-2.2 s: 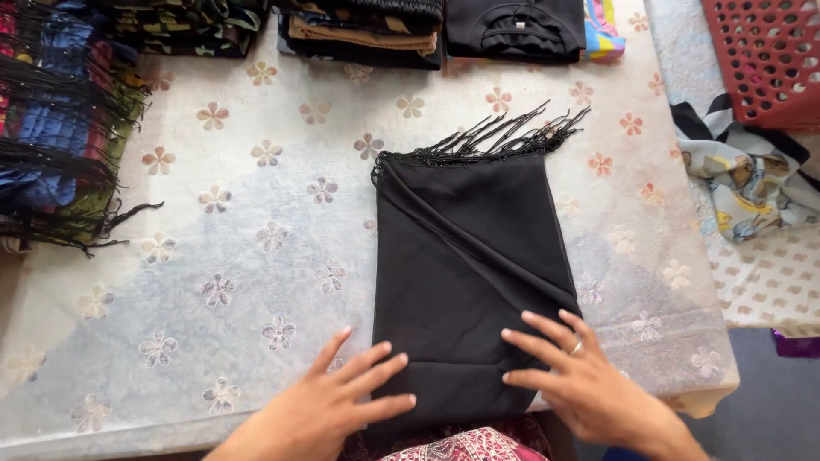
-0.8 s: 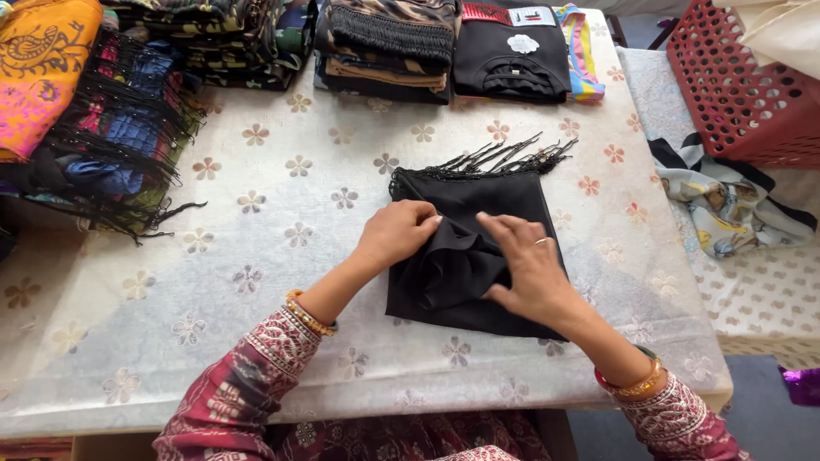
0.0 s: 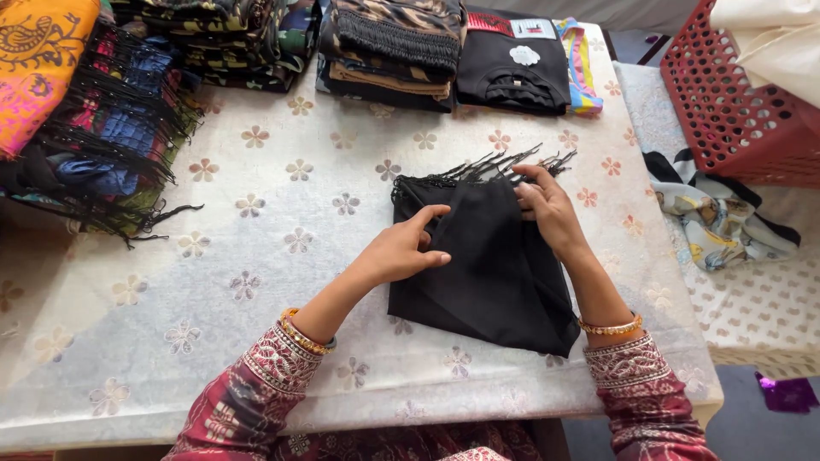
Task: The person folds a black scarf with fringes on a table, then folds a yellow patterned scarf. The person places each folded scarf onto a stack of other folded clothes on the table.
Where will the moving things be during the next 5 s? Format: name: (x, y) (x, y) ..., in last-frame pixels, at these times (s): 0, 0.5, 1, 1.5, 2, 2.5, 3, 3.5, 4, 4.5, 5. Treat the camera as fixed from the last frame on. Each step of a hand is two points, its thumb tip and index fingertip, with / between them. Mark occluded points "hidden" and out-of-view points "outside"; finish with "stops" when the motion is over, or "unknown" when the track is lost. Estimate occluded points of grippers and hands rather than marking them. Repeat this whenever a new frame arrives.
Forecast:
black fringed scarf: (480, 260) (476, 262) (475, 267) (474, 265) (473, 264) (474, 266) (472, 263) (452, 254) (443, 253) (454, 233) (478, 212)
left hand: (448, 255)/(443, 210) (417, 297)/(453, 252) (441, 254)/(447, 220) (419, 258)/(426, 215) (421, 257)/(438, 224) (431, 287)/(441, 233) (430, 285)/(439, 235) (422, 280)/(432, 228) (398, 238)/(424, 218) (390, 233)/(429, 204) (418, 224)/(423, 198)
right hand: (520, 190)/(515, 168) (486, 222)/(489, 180) (464, 245)/(459, 195) (503, 213)/(505, 174) (584, 327)/(551, 299) (523, 269)/(510, 263) (574, 316)/(551, 302) (480, 232)/(466, 219) (432, 203)/(433, 172) (426, 326)/(408, 308) (521, 201)/(524, 179)

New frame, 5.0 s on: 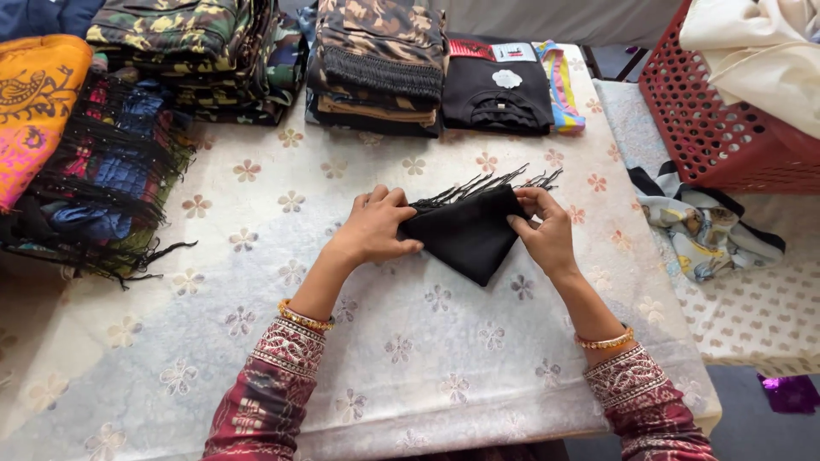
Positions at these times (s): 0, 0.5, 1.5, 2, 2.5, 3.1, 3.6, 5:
black fringed scarf: (468, 230) (471, 227) (471, 233) (475, 231) (474, 231) (470, 224) (493, 230) (36, 144)
left hand: (409, 245)/(413, 218) (428, 218)/(418, 204) (454, 281)/(488, 251) (459, 278)/(480, 251) (457, 273)/(471, 246) (448, 246)/(465, 227) (449, 221)/(455, 217) outside
right hand: (510, 217)/(512, 196) (527, 222)/(519, 187) (511, 213)/(513, 197) (509, 223)/(515, 213) (509, 212)/(518, 193) (497, 251)/(477, 227) (533, 209)/(528, 192) (86, 88)/(26, 71)

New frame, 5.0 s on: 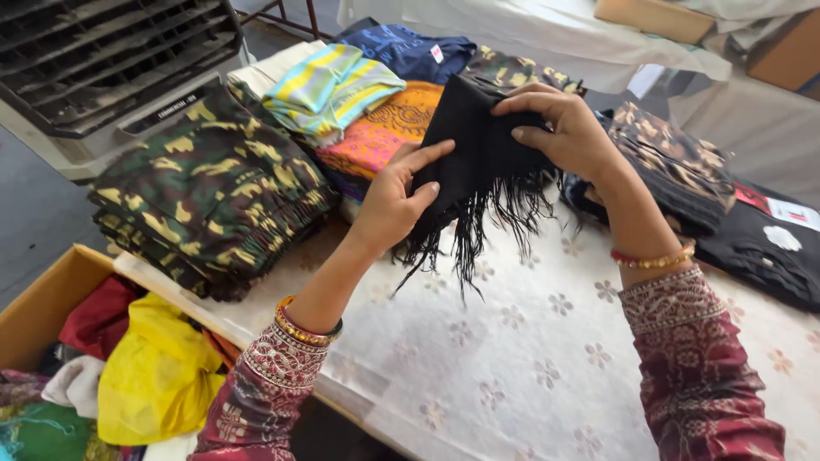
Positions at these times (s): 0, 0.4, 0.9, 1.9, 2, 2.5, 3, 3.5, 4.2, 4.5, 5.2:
black fringed scarf: (477, 154) (419, 126) (426, 141) (419, 135) stops
yellow patterned scarf: (156, 374) (156, 374) (156, 374) (156, 374) (156, 374) (152, 356) (181, 353) (470, 342) (677, 385) (725, 400) (728, 335)
left hand: (435, 187)/(452, 147) (396, 150)/(382, 113) (421, 119)/(423, 107) (383, 159)/(374, 134) (351, 185)/(342, 156) (216, 368)/(194, 338) (289, 366)/(295, 337) (704, 376)/(709, 365) outside/(702, 455) (659, 362)/(686, 353) (619, 277)/(629, 280)
right hand: (516, 131)/(498, 111) (438, 87)/(426, 75) (426, 92)/(417, 85) (437, 113)/(434, 88) (472, 121)/(470, 93) (700, 314)/(691, 299) (775, 399)/(773, 380) (762, 411)/(765, 379) outside outside outside

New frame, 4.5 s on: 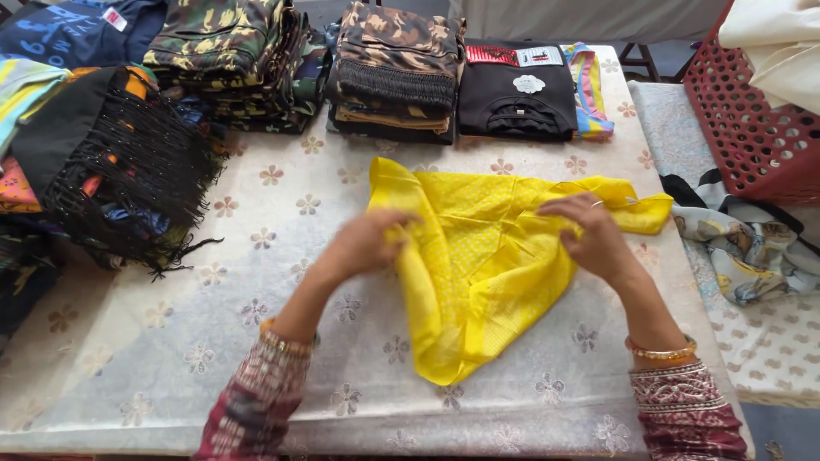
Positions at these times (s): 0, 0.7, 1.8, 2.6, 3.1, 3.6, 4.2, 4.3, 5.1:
yellow patterned scarf: (487, 256) (473, 201) (472, 216) (479, 314) (431, 296) (436, 294) (432, 264) (432, 266) (416, 251)
left hand: (410, 258)/(430, 238) (356, 199)/(359, 199) (329, 197)/(327, 190) (306, 285)/(319, 281) (280, 209)/(283, 202) (278, 191)/(275, 192) (313, 206)/(288, 161) (315, 212)/(298, 169) (336, 344)/(345, 334)
right hand: (566, 232)/(544, 210) (590, 199)/(586, 192) (567, 241)/(543, 220) (602, 264)/(586, 256) (561, 185)/(557, 181) (580, 191)/(572, 178) (554, 199)/(564, 160) (557, 199)/(564, 159) (508, 323)/(500, 311)

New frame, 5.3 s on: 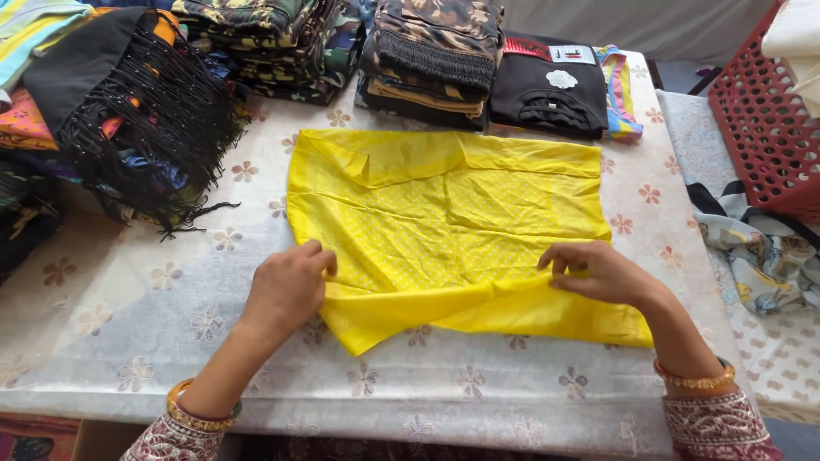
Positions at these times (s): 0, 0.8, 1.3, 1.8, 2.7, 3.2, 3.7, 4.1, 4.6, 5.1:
yellow patterned scarf: (451, 237) (452, 214) (448, 213) (450, 213) (455, 210) (451, 206) (450, 210) (449, 222) (451, 222) (462, 224)
left hand: (328, 280)/(335, 275) (297, 223)/(316, 206) (280, 200)/(287, 191) (271, 201)/(259, 182) (275, 213)/(284, 209) (265, 215)/(272, 205) (296, 228)/(305, 218) (304, 216)/(302, 214) (299, 205)/(300, 203) (324, 192)/(320, 192)
right hand: (553, 285)/(544, 270) (573, 213)/(575, 198) (594, 208)/(595, 194) (547, 306)/(537, 275) (601, 267)/(589, 250) (587, 271)/(583, 244) (584, 241)/(573, 211) (354, 285)/(326, 257) (331, 264)/(317, 244) (354, 236)/(348, 228)

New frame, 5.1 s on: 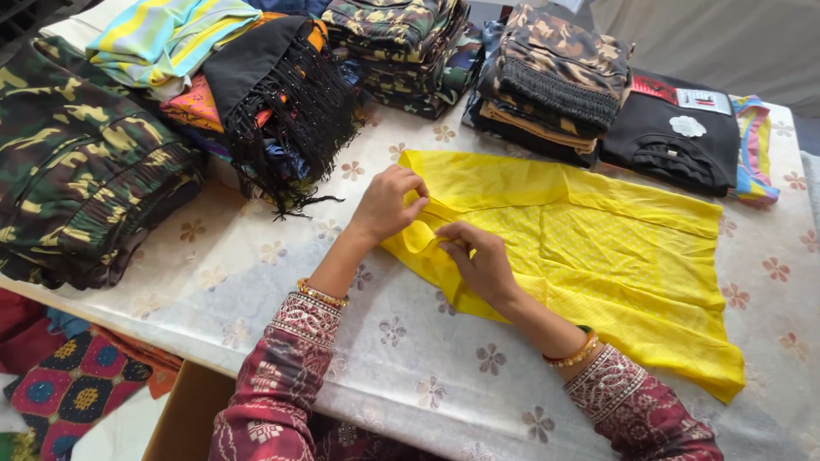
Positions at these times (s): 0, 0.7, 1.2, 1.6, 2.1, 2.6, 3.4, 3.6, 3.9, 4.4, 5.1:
yellow patterned scarf: (557, 256) (560, 260) (562, 261) (544, 252) (507, 232) (504, 224) (502, 222) (500, 231) (503, 235) (505, 237) (505, 242)
left hand: (424, 200)/(420, 198) (454, 223)/(452, 220) (456, 226)/(451, 220) (394, 166)/(396, 167) (353, 147)/(353, 146) (363, 152)/(361, 153) (366, 155)/(365, 155) stops
right hand: (444, 247)/(441, 238) (458, 229)/(466, 223) (457, 229)/(467, 217) (474, 236)/(469, 218) (625, 264)/(617, 245) (634, 269)/(637, 235) (644, 247)/(688, 204) (662, 251)/(671, 214) (661, 251)/(656, 238) (657, 259)/(648, 243) (639, 259)/(631, 244)

